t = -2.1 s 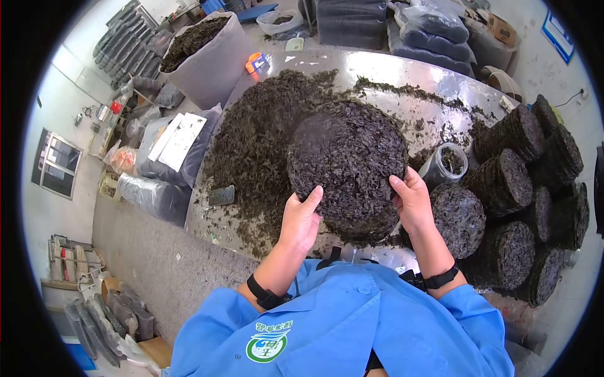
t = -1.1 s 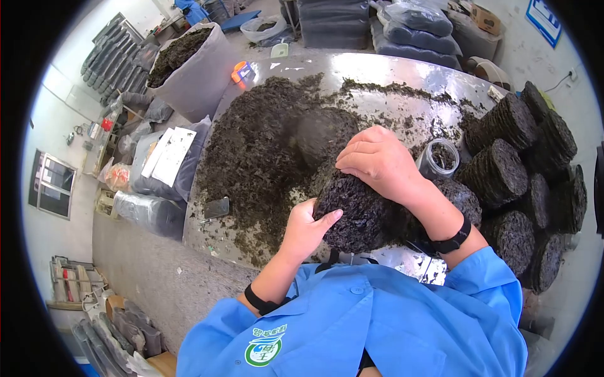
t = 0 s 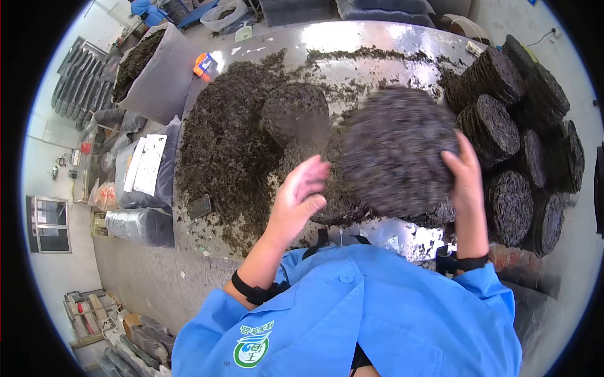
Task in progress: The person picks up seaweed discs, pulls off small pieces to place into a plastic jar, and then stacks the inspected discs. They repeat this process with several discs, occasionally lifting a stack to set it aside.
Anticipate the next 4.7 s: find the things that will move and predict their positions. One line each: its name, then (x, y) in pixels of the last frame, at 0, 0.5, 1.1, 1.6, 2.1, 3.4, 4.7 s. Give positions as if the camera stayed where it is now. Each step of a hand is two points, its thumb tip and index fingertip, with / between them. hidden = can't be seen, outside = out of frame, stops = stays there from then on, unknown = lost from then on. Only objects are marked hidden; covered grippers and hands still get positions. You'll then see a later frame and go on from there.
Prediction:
round dark seaweed disc: (400, 152) (437, 181) (437, 181) (437, 181) (437, 181) hidden hidden
round dark seaweed disc: (326, 181) (326, 181) (316, 175) (274, 158) (299, 168) (434, 183) (434, 183)
round dark seaweed disc: hidden hidden hidden (330, 207) hidden (325, 171) (366, 145)
left hand: (314, 188)/(318, 162) (331, 224)/(334, 190) (336, 223)/(330, 183) (234, 178)/(246, 163) (260, 184)/(274, 170) (340, 214)/(330, 178) (312, 212)/(301, 162)
right hand: (444, 154)/(449, 129) (379, 175)/(384, 153) (361, 167)/(364, 147) (351, 158)/(349, 142) (362, 165)/(366, 159) (372, 167)/(369, 149) (423, 156)/(421, 139)

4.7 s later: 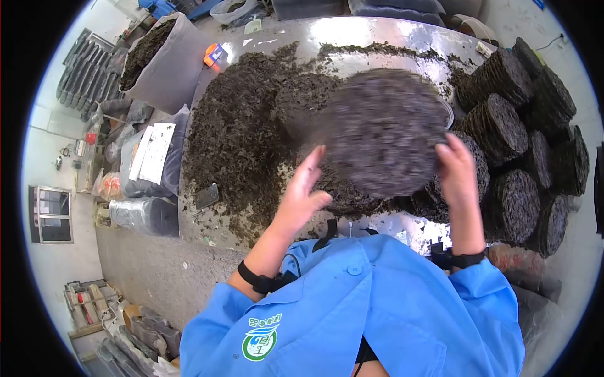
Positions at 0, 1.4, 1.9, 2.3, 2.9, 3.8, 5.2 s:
round dark seaweed disc: (384, 134) (449, 169) hidden hidden hidden hidden hidden
round dark seaweed disc: (340, 188) (330, 141) (447, 164) (447, 164) (447, 164) hidden hidden
round dark seaweed disc: hidden hidden (348, 166) (344, 166) (353, 166) (426, 148) (447, 158)
left hand: (332, 197)/(318, 149) (283, 163)/(297, 149) (346, 210)/(345, 174) (341, 205)/(343, 182) (313, 182)/(311, 168) (346, 212)/(350, 177) (309, 190)/(321, 177)
right hand: (439, 147)/(436, 132) (382, 153)/(383, 149) (490, 169)/(494, 157) (384, 167)/(390, 147) (405, 160)/(398, 139) (460, 175)/(461, 164) (386, 172)/(389, 148)

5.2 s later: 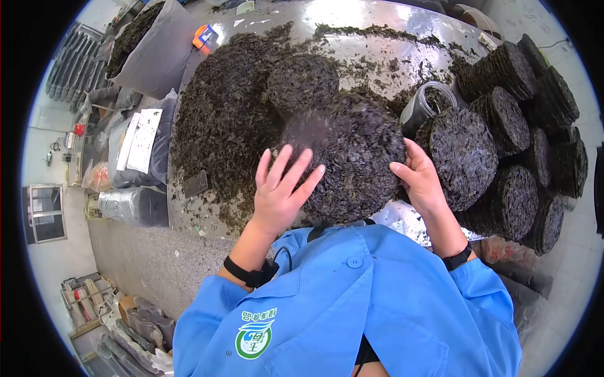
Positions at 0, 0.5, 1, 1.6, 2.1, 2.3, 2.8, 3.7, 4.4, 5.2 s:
round dark seaweed disc: (343, 158) (338, 167) (320, 131) (380, 136) (466, 149) stops
round dark seaweed disc: hidden hidden (343, 159) (343, 159) (343, 159) (343, 159) (341, 157) (334, 155) (353, 172) (346, 134)
left hand: (305, 183)/(319, 168) (311, 188)/(323, 173) (296, 170)/(298, 156) (349, 181)/(345, 154) (337, 205)/(342, 169) (338, 205)/(342, 171) (342, 208)/(342, 169) (304, 171)/(315, 155) (317, 168)/(330, 151) (316, 157)/(316, 141)
right hand: (389, 164)/(393, 137) (345, 154)/(347, 151) (439, 83)/(442, 79) (428, 147)/(429, 129) (409, 174)/(411, 149) (380, 174)/(388, 147) (379, 160)/(389, 136) (385, 152)/(391, 125) (343, 171)/(340, 163) (400, 134)/(395, 122)

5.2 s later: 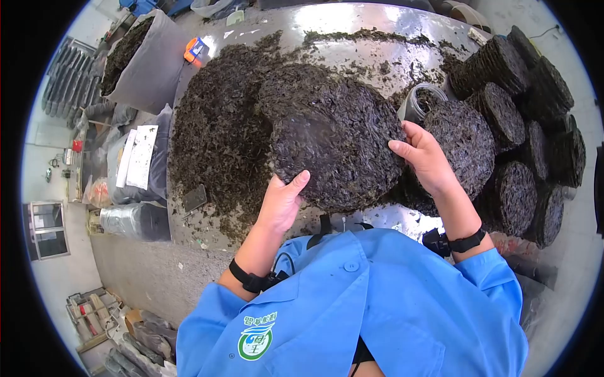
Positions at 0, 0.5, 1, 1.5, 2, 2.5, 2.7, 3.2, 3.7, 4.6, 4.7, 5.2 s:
round dark seaweed disc: (337, 144) (349, 150) (468, 143) stops
round dark seaweed disc: hidden hidden (339, 167) (278, 186) (245, 174) (241, 167) (248, 168) (275, 182) (277, 182) (263, 164) (265, 165) (290, 157)
clear plastic jar: (422, 103) (422, 103) (422, 103) (422, 103) (422, 103) (422, 103) (422, 103) (422, 103) (422, 103) (385, 100) (379, 96) (388, 97)
short stack of seaweed discs: (337, 172) (337, 172) (337, 172) (280, 190) (287, 189) stops
left hand: (308, 171)/(308, 153) (303, 179)/(314, 155) (332, 216)/(341, 178) (284, 234)/(279, 198) (237, 211)/(228, 186) (211, 181)/(220, 171) (217, 182)/(227, 171) (249, 190)/(254, 183) (245, 188)/(252, 182) (227, 175)/(234, 168) (228, 174)/(236, 167) (252, 154)/(261, 146)
right hand: (390, 143)/(385, 129) (409, 148)/(407, 132) (401, 191)/(413, 151) (301, 171)/(314, 153) (310, 173)/(316, 155) (277, 172)/(277, 161) (284, 173)/(285, 161) (304, 167)/(305, 164) (381, 87)/(386, 85) (379, 96)/(374, 91) (395, 73)/(400, 64) (440, 137)/(455, 123)

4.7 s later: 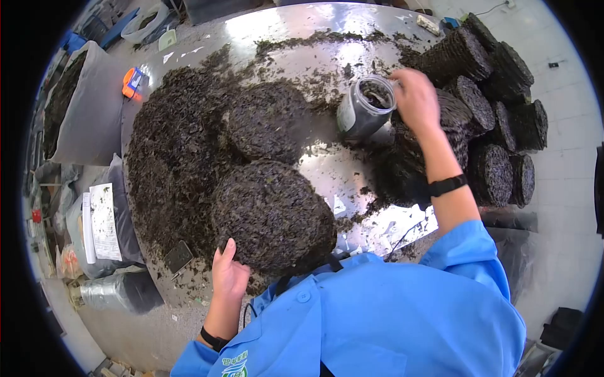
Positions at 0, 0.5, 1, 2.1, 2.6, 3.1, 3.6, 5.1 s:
round dark seaweed disc: (271, 216) (303, 203) (383, 172) hidden hidden hidden hidden hidden
tall stack of seaweed discs: (420, 151) (420, 151) (436, 169) (424, 175) (432, 176) (401, 180) (418, 171) (404, 189)
left hand: (232, 238)/(234, 226) (262, 213)/(263, 198) (374, 185)/(366, 176) (385, 168)/(384, 167) (394, 171)/(398, 170) (382, 199)/(349, 184) (380, 215)/(354, 191) (397, 229)/(360, 209)
right hand: (392, 88)/(394, 77) (434, 144)/(444, 127) (451, 195)/(467, 174) (457, 209)/(465, 180) (471, 210)/(480, 173) (467, 172)/(449, 169) (488, 178)/(471, 164) (448, 191)/(441, 172)

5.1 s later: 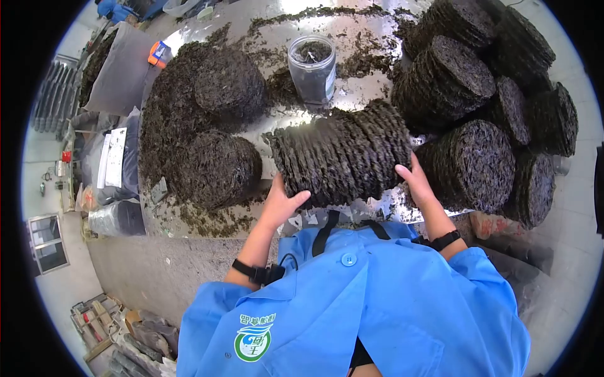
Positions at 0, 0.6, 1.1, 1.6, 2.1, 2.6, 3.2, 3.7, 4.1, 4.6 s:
tall stack of seaweed discs: (342, 156) (394, 110) (400, 109) (384, 114) stops
short stack of seaweed discs: (230, 86) (230, 86) (230, 86) (230, 86) (247, 90) (247, 87) (245, 75) (159, 73) (177, 165) (147, 174)
left hand: (309, 193)/(282, 166) (401, 161)/(428, 122) (393, 170)/(417, 124) (168, 117)/(179, 117) (212, 94)/(220, 97) (215, 82)/(223, 93) (212, 86)/(222, 84) (148, 97)/(162, 87) (176, 175)/(187, 167) (131, 191)/(134, 170)
right hand: (395, 165)/(401, 146) (422, 156)/(409, 144) (399, 184)/(395, 182) (250, 120)/(251, 100) (226, 87)/(223, 84) (232, 81)/(233, 79) (261, 46)/(268, 31) (140, 128)/(121, 104) (165, 221)/(145, 200) (158, 217)/(145, 205)

